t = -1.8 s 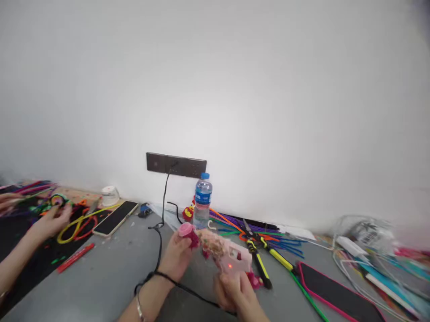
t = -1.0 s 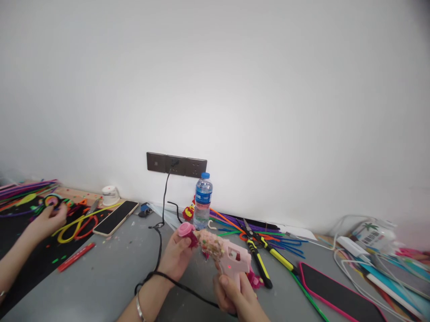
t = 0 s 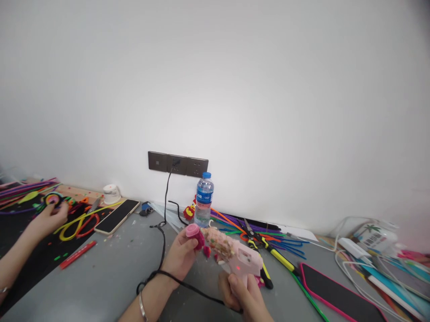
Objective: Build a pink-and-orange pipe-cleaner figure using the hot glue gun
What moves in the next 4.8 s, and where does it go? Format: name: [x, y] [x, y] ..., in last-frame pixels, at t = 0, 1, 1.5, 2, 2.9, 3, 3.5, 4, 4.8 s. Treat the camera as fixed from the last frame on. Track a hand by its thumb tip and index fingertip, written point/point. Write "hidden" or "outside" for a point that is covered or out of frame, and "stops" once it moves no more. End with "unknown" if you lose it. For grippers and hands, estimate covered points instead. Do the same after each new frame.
pink hot glue gun: [237, 255] [145, 247] [101, 280] stops
pink and magenta pipe-cleaner figure body: [195, 236] [199, 238] [201, 239] [203, 241] [211, 257] [211, 257] [212, 263] stops
right hand: [230, 274]/[227, 295] [137, 277]/[151, 253] [103, 286]/[102, 266] [214, 236]/[210, 247] [218, 253]/[210, 244] [219, 255]/[210, 246] [219, 264]/[212, 252] [219, 263]/[212, 255] [219, 264]/[212, 257]

